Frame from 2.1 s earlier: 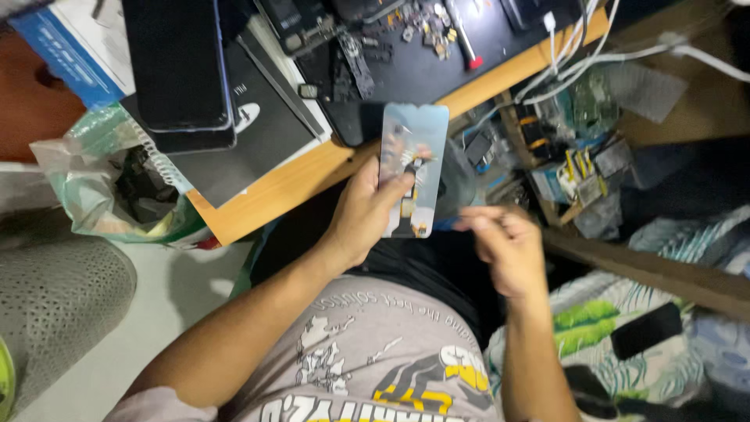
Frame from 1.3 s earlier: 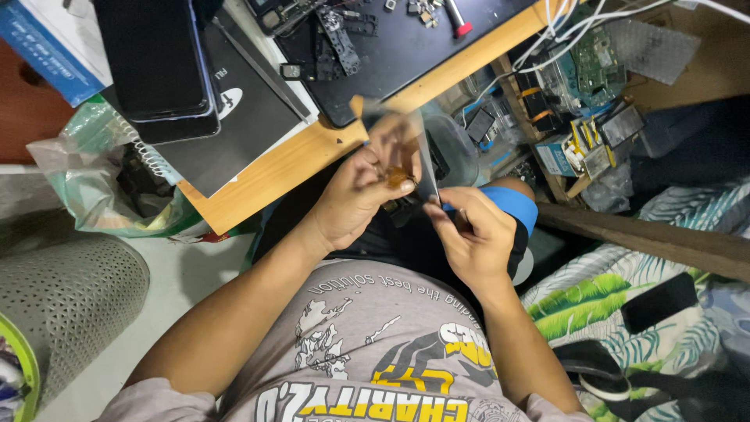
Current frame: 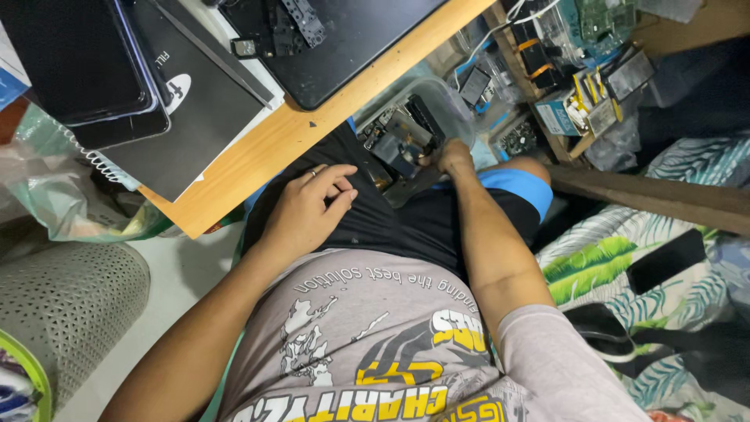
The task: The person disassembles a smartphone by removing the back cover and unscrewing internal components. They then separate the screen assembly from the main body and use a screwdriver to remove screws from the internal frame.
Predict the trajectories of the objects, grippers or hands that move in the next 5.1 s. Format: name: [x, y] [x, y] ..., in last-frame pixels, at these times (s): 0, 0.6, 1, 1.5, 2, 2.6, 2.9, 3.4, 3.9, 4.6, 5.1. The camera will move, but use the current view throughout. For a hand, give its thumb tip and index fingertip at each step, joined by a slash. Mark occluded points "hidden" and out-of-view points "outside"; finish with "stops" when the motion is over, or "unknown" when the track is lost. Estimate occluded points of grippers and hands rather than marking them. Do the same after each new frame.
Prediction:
thin reflective display panel with flex cable: [404, 164] [379, 154] hidden hidden hidden hidden hidden hidden hidden hidden hidden
metal tweezers: hidden [486, 75] outside outside outside outside outside stops
black phone screen: [82, 56] [82, 56] [82, 56] [82, 56] [82, 56] [82, 56] [82, 56] [82, 56] [82, 56] [38, 0] [5, 2]
black phone with silver edge: [127, 130] [127, 130] [127, 130] [127, 130] [127, 130] [127, 130] [127, 130] [127, 130] [127, 130] [98, 79] [75, 39]
blue phone back cover with grey inside: hidden hidden hidden hidden hidden hidden hidden hidden hidden outside [30, 1]
left hand: [352, 195]/[353, 171] [357, 186]/[358, 167] [356, 185]/[356, 169] [357, 186]/[356, 169] [361, 186]/[361, 167] [358, 190]/[357, 173] [361, 194]/[360, 173] [368, 225]/[374, 206] [186, 170]/[154, 138] [137, 78]/outside [48, 73]/[12, 33]
right hand: [424, 159]/[437, 151] [498, 98]/[498, 83] outside outside outside outside [387, 71]/[394, 60] [386, 161]/[391, 139] [377, 178]/[376, 143] [244, 188]/[227, 151] [151, 129]/[146, 65]

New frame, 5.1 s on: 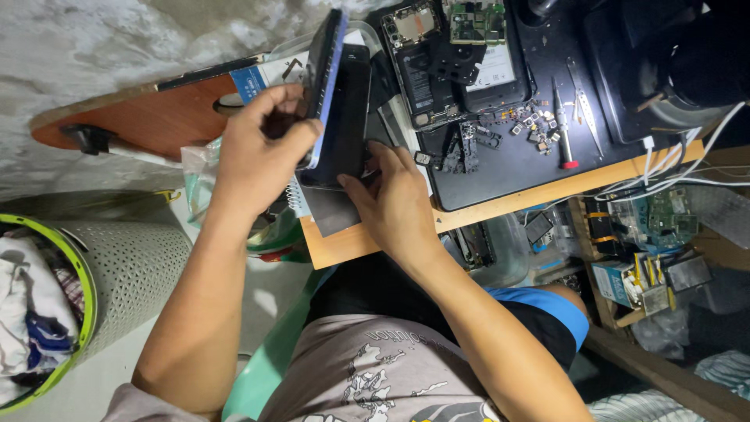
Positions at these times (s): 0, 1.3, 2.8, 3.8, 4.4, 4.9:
black phone screen: [321, 84] [302, 73] [316, 93] [345, 100] [346, 92] [339, 108]
black phone with silver edge: [345, 117] [324, 102] hidden hidden hidden [338, 163]
phone internal frame with metal plate: hidden hidden [386, 117] [505, 235] [499, 225] [495, 240]
blue phone back cover with grey inside: [332, 88] [314, 73] hidden hidden hidden hidden
left hand: [316, 128]/[303, 96] [326, 118]/[300, 88] [318, 130]/[323, 95] [360, 145]/[319, 85] [363, 146]/[320, 86] [435, 232]/[437, 208]
right hand: [345, 181]/[367, 144] [318, 187]/[328, 131] [413, 148]/[399, 126] [522, 264]/[509, 234] [519, 258]/[506, 229] [521, 270]/[508, 240]

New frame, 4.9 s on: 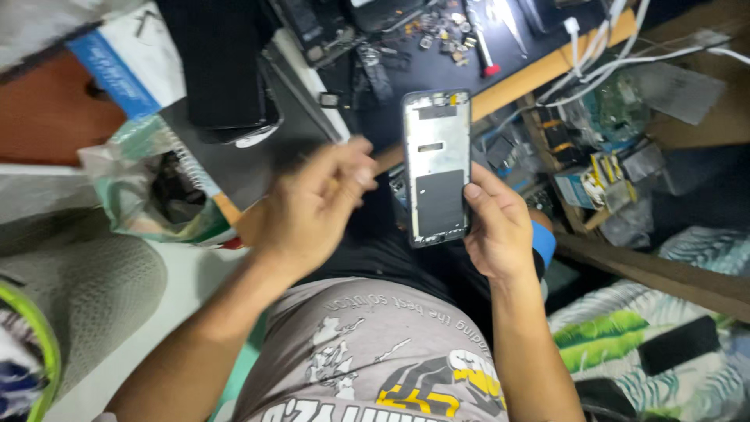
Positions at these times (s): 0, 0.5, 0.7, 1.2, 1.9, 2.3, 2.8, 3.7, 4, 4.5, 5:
phone internal frame with metal plate: [437, 168] [456, 187] [456, 196] [462, 206] [462, 202] [462, 193] [444, 212] [434, 202] [430, 184] [427, 173] [417, 173]
blue phone back cover with grey inside: hidden [430, 193] [435, 201] [450, 211] [474, 200] [489, 193] [463, 216] [461, 202] [475, 194] [481, 186] [481, 181]
small blue SIM tray: hidden hidden hidden hidden hidden hidden hidden [434, 245] [440, 236] [443, 227] [443, 225]
small green circuit board: hidden hidden hidden hidden hidden hidden hidden hidden [414, 245] [407, 233] [396, 234]
left hand: [362, 175]/[362, 150] [429, 193]/[432, 153] [437, 203]/[443, 159] [449, 204]/[444, 128] [428, 173]/[440, 136] [469, 204]/[443, 127] [458, 223]/[447, 138] [430, 201]/[436, 127] [407, 177]/[431, 135] [405, 158]/[435, 150] [415, 195]/[425, 152]
right hand: [469, 191]/[451, 164] [440, 240]/[478, 179] [441, 248]/[477, 184] [446, 256]/[472, 193] [436, 253]/[500, 201] [463, 243]/[489, 202] [455, 260]/[461, 214] [485, 240]/[482, 199] [497, 230]/[496, 191] [504, 226]/[502, 185] [504, 221]/[502, 181]

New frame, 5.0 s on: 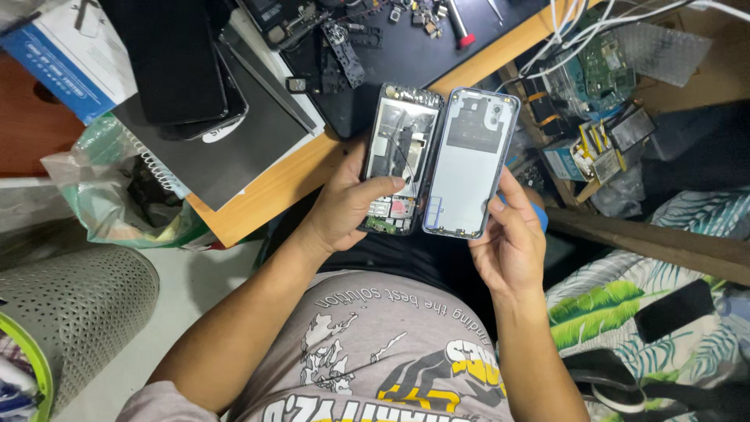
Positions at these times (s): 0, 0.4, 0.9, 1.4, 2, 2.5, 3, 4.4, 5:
phone internal frame with metal plate: [400, 159] [396, 159] [380, 156] [380, 155] [378, 148] [364, 154] [327, 152] [352, 148] [354, 148]
blue phone back cover with grey inside: [469, 163] [462, 157] [456, 133] [451, 129] [452, 132] [452, 125] [385, 66] [387, 126] [387, 126]
small blue SIM tray: [432, 212] [430, 209] [435, 191] [431, 186] [429, 188] [435, 180] [394, 135] [409, 183] [418, 186]
small green circuit board: [382, 225] [379, 226] [370, 224] [371, 224] [370, 220] [359, 227] [336, 229] [363, 225] [362, 225]
left hand: [398, 183]/[407, 137] [397, 184]/[403, 142] [379, 172]/[392, 135] [372, 152]/[394, 133] [349, 132]/[402, 134] [323, 134]/[386, 125] [273, 138]/[347, 120] [301, 132]/[371, 115] [307, 133]/[370, 117]
right hand: [495, 203]/[491, 162] [491, 195]/[484, 156] [495, 166]/[487, 127] [491, 159]/[481, 120] [489, 164]/[481, 122] [495, 154]/[487, 115] [449, 90]/[438, 57] [407, 200]/[418, 182] [418, 183]/[425, 182]

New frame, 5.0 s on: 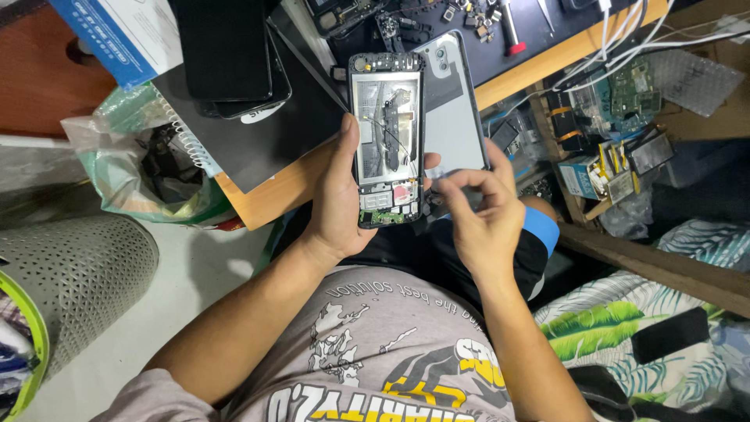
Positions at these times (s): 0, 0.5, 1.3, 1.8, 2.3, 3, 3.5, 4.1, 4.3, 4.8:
phone internal frame with metal plate: [388, 140] [379, 137] [387, 136] [388, 138] [389, 140] [369, 144] [368, 143] [367, 148] [367, 138] [371, 135]
small blue SIM tray: [443, 185] [469, 186] hidden hidden hidden hidden hidden hidden hidden [475, 175]
small green circuit board: [387, 218] [379, 213] [402, 209] [472, 149] [479, 141] [501, 137] [534, 156] [373, 186] [373, 181] [378, 179]
left hand: [344, 119]/[407, 111] [338, 115]/[403, 115] [343, 115]/[403, 114] [346, 116]/[405, 114] [349, 114]/[408, 109] [330, 116]/[390, 114] [324, 115]/[388, 121] [322, 108]/[391, 124] [320, 106]/[391, 117] [328, 108]/[392, 113]
right hand: [443, 183]/[450, 182] [479, 187]/[474, 170] [416, 215]/[419, 206] [476, 168]/[464, 172] [486, 163]/[479, 155] [508, 162]/[504, 152] [542, 174]/[547, 166] [441, 158]/[430, 141] [506, 164]/[504, 128] [476, 172]/[475, 156]

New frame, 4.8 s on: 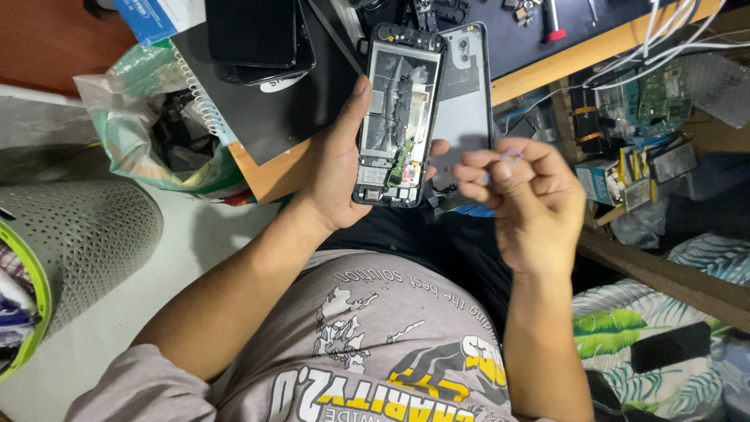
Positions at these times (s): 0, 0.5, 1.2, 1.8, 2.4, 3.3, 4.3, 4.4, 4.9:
phone internal frame with metal plate: [398, 116] [403, 117] [402, 118] [404, 119] [405, 122] [407, 126] [401, 214] [399, 215] [429, 135]
blue phone back cover with grey inside: [462, 105] [462, 105] [462, 105] [462, 105] [462, 105] [462, 105] [473, 159] [469, 162] [529, 155]
small blue SIM tray: [502, 166] [458, 178] [489, 170] [500, 167] [486, 171] [476, 125] [483, 157] [478, 158] [528, 158]
small green circuit board: [401, 163] [406, 163] [405, 165] [406, 165] [407, 166] [408, 172] [385, 231] [383, 231] [402, 138]
left hand: [357, 83]/[422, 95] [363, 84]/[429, 99] [362, 81]/[429, 94] [362, 83]/[429, 91] [365, 86]/[429, 92] [366, 91]/[432, 102] [413, 229]/[429, 179] [415, 233]/[430, 183] [411, 159]/[421, 135]
right hand: [503, 163]/[503, 146] [470, 179]/[472, 173] [505, 163]/[488, 150] [512, 157]/[494, 156] [513, 157]/[505, 156] [491, 148]/[519, 113] [503, 173]/[502, 152] [490, 173]/[491, 158] [526, 178]/[531, 168]

